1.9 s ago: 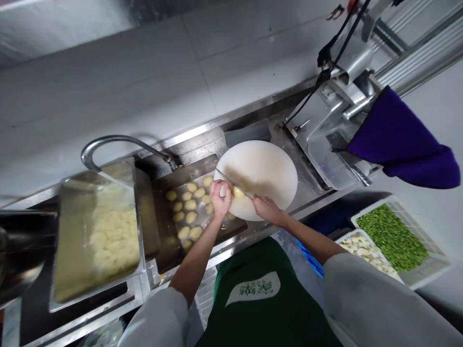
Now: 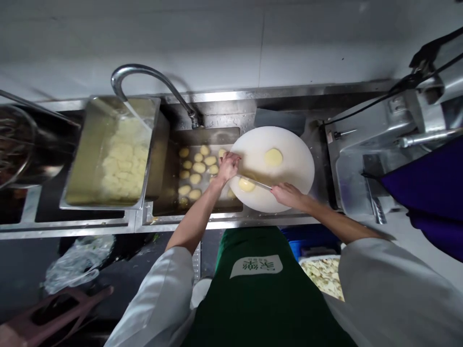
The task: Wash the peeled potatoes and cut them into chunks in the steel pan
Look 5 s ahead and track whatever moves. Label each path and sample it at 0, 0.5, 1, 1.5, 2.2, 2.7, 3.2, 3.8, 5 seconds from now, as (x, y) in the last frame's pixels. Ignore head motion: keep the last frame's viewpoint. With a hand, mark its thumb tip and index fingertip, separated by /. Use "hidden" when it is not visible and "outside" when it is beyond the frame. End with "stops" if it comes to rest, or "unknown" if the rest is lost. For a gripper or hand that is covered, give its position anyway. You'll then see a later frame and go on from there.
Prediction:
steel cleaver: (255, 181) (258, 172) (261, 178) (258, 173) (254, 170) (248, 168) (249, 171) stops
left hand: (240, 160)/(242, 161) (204, 174)/(206, 172) (255, 192)/(253, 177) (250, 189)/(250, 187) (253, 186)/(256, 187) (253, 187)/(257, 186) (251, 188)/(257, 186) (249, 188)/(256, 186) (246, 189)/(252, 188)
right hand: (273, 193)/(275, 194) (277, 192)/(281, 193) (273, 202)/(274, 203) (268, 195)/(270, 196) (266, 193)/(268, 195) (262, 192)/(264, 193) (260, 193)/(263, 196) (259, 195)/(262, 196) (255, 197)/(258, 198)

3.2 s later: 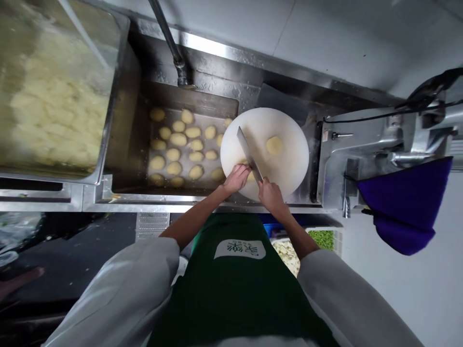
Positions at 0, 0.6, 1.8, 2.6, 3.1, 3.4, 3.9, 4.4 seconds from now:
steel cleaver: (249, 154) (247, 152) (245, 153) (245, 151) (240, 151) (246, 148) (241, 151) (259, 144)
left hand: (248, 173)/(253, 172) (246, 173)/(252, 171) (243, 174)/(248, 173) (241, 174)/(245, 173) (242, 176)/(245, 175) (243, 176)/(244, 175) (239, 173)/(240, 174) (241, 173)/(241, 166)
right hand: (259, 181)/(260, 183) (257, 182)/(258, 183) (253, 184)/(254, 185) (251, 183)/(252, 184) (248, 180)/(248, 182) (253, 179)/(253, 181) (250, 180)/(251, 182) (262, 175)/(263, 177)

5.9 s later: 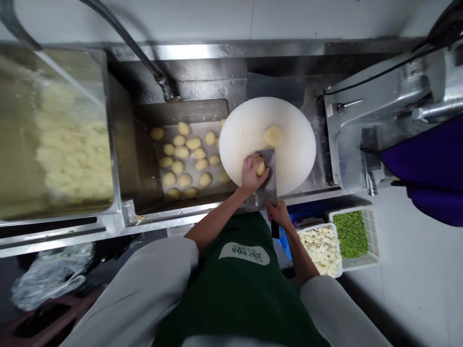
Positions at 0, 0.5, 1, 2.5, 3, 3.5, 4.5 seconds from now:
steel cleaver: (266, 179) (175, 167) (279, 152) hidden (299, 167) (300, 147) (278, 166)
peeled yellow potato: (260, 168) (151, 151) hidden hidden hidden hidden hidden
peeled potato half: (273, 136) (273, 136) (273, 136) (273, 136) (273, 136) (273, 136) (265, 169)
left hand: (268, 168)/(264, 160) (157, 145)/(148, 140) (147, 162)/(149, 161) unknown
right hand: (263, 200)/(270, 208) (186, 194)/(198, 194) (279, 185)/(282, 189) unknown

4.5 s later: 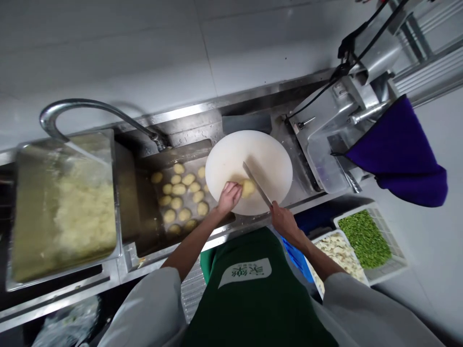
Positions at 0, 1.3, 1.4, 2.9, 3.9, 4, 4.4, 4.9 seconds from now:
steel cleaver: (258, 184) (302, 182) (307, 187) (246, 181) (240, 179) (236, 177) stops
left hand: (243, 192)/(245, 190) (243, 163)/(246, 162) unknown
right hand: (271, 208)/(272, 208) (304, 209)/(305, 207) (309, 212)/(310, 212) (266, 205)/(266, 202) (257, 198)/(259, 197) (257, 198)/(259, 196) (255, 199)/(257, 197) (253, 200)/(256, 198)

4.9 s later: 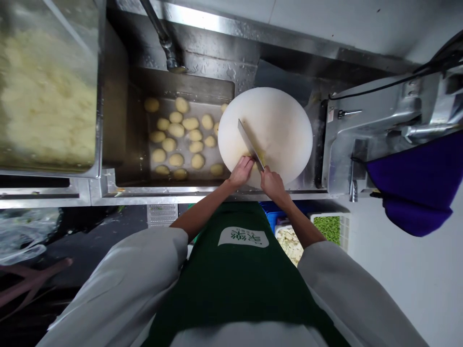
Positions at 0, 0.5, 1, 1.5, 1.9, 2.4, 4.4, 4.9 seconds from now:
steel cleaver: (250, 145) (248, 147) (247, 146) (246, 146) (274, 151) (305, 171) hidden (272, 145)
left hand: (253, 166)/(257, 164) (250, 167)/(254, 165) (249, 167)/(251, 167) (248, 168)/(250, 167) (205, 143)/(208, 142) (266, 163)/(267, 157) outside (225, 171)/(226, 169)
right hand: (263, 175)/(265, 173) (262, 176)/(263, 175) (259, 176)/(260, 175) (258, 174)/(259, 174) (288, 179)/(289, 184) (301, 189)/(302, 195) unknown

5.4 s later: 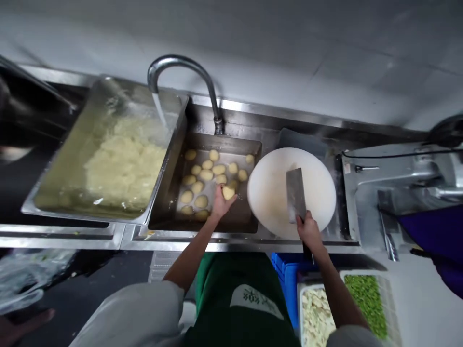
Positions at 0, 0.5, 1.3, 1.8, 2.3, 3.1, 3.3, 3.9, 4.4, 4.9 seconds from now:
steel cleaver: (296, 195) (291, 206) (271, 193) (285, 204) (289, 210) (280, 203) (285, 201) (308, 215) (290, 221) (289, 214)
peeled oval potato: (229, 193) (277, 205) (274, 206) (287, 213) (278, 215) (276, 213) (278, 212) (305, 220) (286, 219) (286, 218)
left hand: (237, 195)/(229, 185) (276, 211)/(277, 206) (275, 208)/(276, 205) (292, 222)/(292, 212) (288, 219)/(286, 212) (281, 215)/(282, 214) (280, 215)/(280, 215) (322, 174)/(309, 171) (285, 222)/(282, 210) (278, 219)/(277, 219)
right hand: (298, 216)/(301, 215) (305, 233)/(304, 229) (287, 223)/(282, 215) (300, 226)/(300, 224) (304, 230)/(303, 229) (291, 236)/(290, 229) (301, 233)/(298, 227) (325, 253)/(321, 245) (305, 259)/(298, 249) (302, 250)/(299, 246)

